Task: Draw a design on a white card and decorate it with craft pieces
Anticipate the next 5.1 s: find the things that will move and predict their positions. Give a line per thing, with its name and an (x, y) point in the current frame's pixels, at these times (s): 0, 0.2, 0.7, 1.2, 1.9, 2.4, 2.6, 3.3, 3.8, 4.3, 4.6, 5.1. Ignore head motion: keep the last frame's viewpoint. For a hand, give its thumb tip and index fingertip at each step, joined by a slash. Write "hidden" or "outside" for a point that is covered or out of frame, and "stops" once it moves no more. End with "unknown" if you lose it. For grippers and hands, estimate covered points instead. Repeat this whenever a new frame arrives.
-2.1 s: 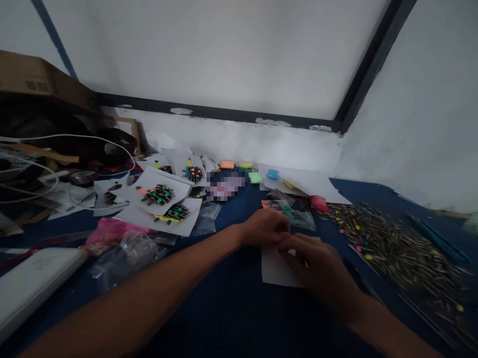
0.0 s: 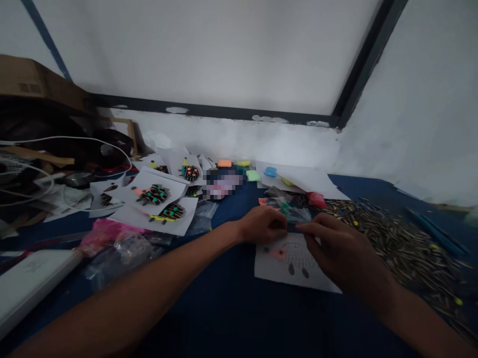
small clear bag for gray clay: (279, 194) (279, 194) (279, 194) (279, 194) (279, 194) (277, 192) (279, 192) (297, 214) (300, 216) (299, 219) (302, 219) (296, 218)
left hand: (282, 233)/(283, 235) (281, 235)/(282, 236) (281, 234)/(281, 236) (278, 219)/(287, 223) (284, 218)/(286, 220) (281, 218)/(281, 224) (280, 218)/(280, 224) (296, 201)/(287, 208) (289, 198)/(279, 214) (290, 201)/(281, 217) (293, 202)/(284, 218) (291, 201)/(285, 214)
right hand: (307, 233)/(293, 230) (318, 227)/(306, 225) (313, 238)/(312, 246) (312, 231)/(310, 237) (313, 208)/(308, 212) (285, 201)/(283, 196) (286, 198)/(284, 194) (305, 214)/(305, 220) (311, 215)/(301, 219) (308, 219)/(310, 229) (310, 222)/(314, 230) (304, 223)/(301, 216)

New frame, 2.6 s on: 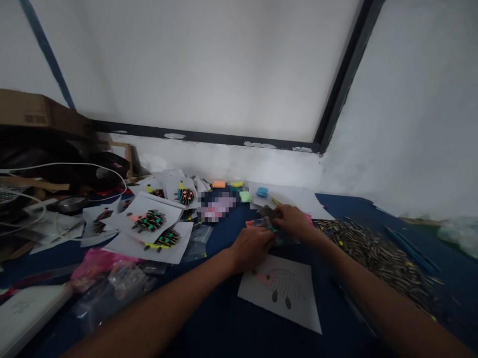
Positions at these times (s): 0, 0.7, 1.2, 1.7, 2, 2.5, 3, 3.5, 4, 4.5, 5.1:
small clear bag for gray clay: (269, 214) (283, 239) (286, 241) stops
left hand: (271, 240)/(271, 246) (283, 225)/(276, 230) (277, 222)/(269, 237) (279, 225)/(271, 240) (280, 226)/(273, 241) (279, 225)/(274, 236) (287, 252)/(279, 239) (287, 249)/(280, 237) (287, 246)/(274, 245) (286, 254)/(275, 252) (287, 262)/(279, 257)
right hand: (276, 219)/(274, 215) (291, 237)/(292, 243) (296, 239)/(288, 242) (294, 242)/(297, 252) (297, 244)/(301, 252) (291, 247)/(289, 238) (296, 242)/(290, 232) (297, 243)/(289, 230) (297, 241)/(285, 233) (293, 246)/(286, 238) (293, 249)/(282, 243)

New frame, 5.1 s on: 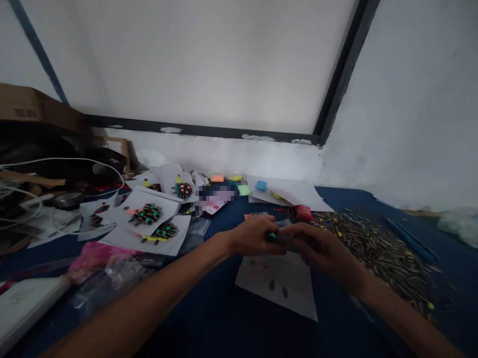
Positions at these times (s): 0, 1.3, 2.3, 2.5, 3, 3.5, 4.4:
small clear bag for gray clay: (284, 233) (291, 231) (280, 222) (281, 226) (287, 229) stops
lump of gray clay: hidden (298, 240) (323, 222) (320, 218) (301, 222) (289, 225) (292, 227)
left hand: (285, 252)/(277, 248) (292, 242)/(279, 247) (274, 227)/(261, 233) (268, 227)/(263, 229) (279, 210)/(286, 212) (293, 205)/(309, 237) (301, 242)/(306, 238)
right hand: (291, 240)/(280, 234) (303, 245)/(297, 240) (326, 229)/(318, 223) (327, 228)/(312, 215) (306, 223)/(303, 221) (299, 229)/(296, 225) (299, 230)/(294, 228)

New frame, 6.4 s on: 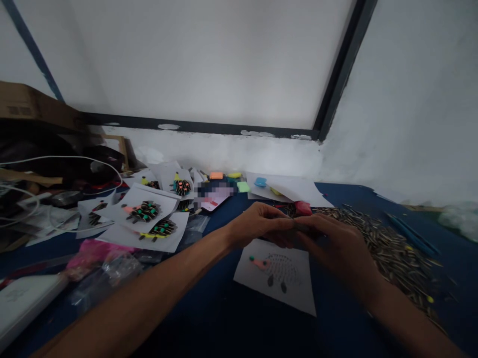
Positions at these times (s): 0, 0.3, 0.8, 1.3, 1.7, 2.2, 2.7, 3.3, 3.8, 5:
lump of gray clay: (296, 227) (295, 230) (282, 213) (262, 216) (263, 218) hidden hidden hidden hidden (282, 224)
left hand: (302, 225)/(300, 232) (305, 230)/(299, 234) (284, 215)/(292, 214) (273, 226)/(267, 217) (270, 226)/(271, 223) (271, 225)/(277, 221) (276, 229)/(286, 229) (278, 228)/(288, 231) (286, 232)/(280, 240) (290, 231)/(287, 236)
right hand: (297, 231)/(291, 226) (301, 232)/(295, 234) (313, 219)/(307, 216) (305, 226)/(299, 217) (296, 224)/(289, 221) (299, 229)/(286, 230) (299, 226)/(287, 226) (297, 229)/(287, 229) (296, 229)/(287, 227) (291, 230)/(283, 230)

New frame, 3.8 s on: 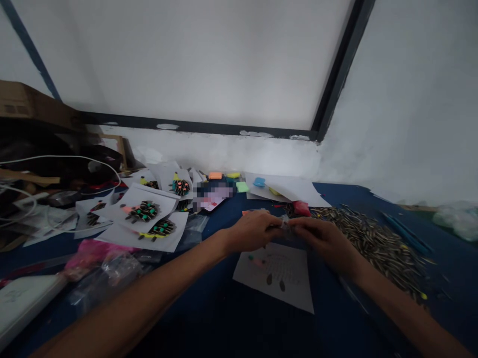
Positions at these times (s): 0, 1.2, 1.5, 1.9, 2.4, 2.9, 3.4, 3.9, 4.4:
small clear bag for gray clay: (286, 227) (286, 224) (291, 221) (290, 222) (292, 220) (293, 228) (291, 226) (296, 233) (282, 223)
lump of gray clay: hidden (281, 223) (289, 224) (287, 225) (291, 223) (293, 230) (291, 229) (296, 235) (283, 224)
small bag of green clay: hidden hidden (269, 221) (268, 221) (268, 220) (268, 221) (266, 220) (270, 223) (264, 206)
left hand: (285, 232)/(278, 239) (288, 230)/(286, 235) (292, 228)/(288, 233) (293, 228)/(290, 233) (290, 225)/(293, 229) (290, 229)/(288, 233) (288, 232)/(283, 231) (262, 223)/(264, 225) (257, 237)/(257, 238)
right hand: (294, 228)/(286, 227) (290, 229)/(281, 229) (294, 224)/(285, 221) (295, 225)/(292, 222) (299, 220)/(300, 219) (298, 228)/(299, 230) (295, 225)/(294, 229) (303, 227)/(301, 220) (294, 224)/(285, 214)

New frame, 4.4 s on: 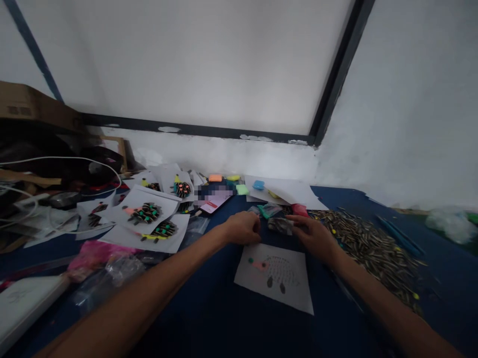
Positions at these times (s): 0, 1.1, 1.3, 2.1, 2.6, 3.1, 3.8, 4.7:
white card with hedgehog drawing: (275, 274) (281, 289) stops
small clear bag for gray clay: (282, 226) (280, 210) stops
left hand: (257, 239)/(256, 240) (276, 225)/(276, 219) (280, 225)/(277, 226) (285, 217)/(282, 232) (290, 237)/(283, 234) (289, 240)/(281, 236) (288, 244)/(282, 245) (289, 240)/(291, 241)
right hand: (292, 227)/(284, 217) (292, 259)/(288, 263) (291, 253)/(287, 258) (288, 231)/(286, 235) (285, 233)/(289, 243) (288, 229)/(289, 240) (287, 231)/(285, 233) (287, 231)/(293, 237)

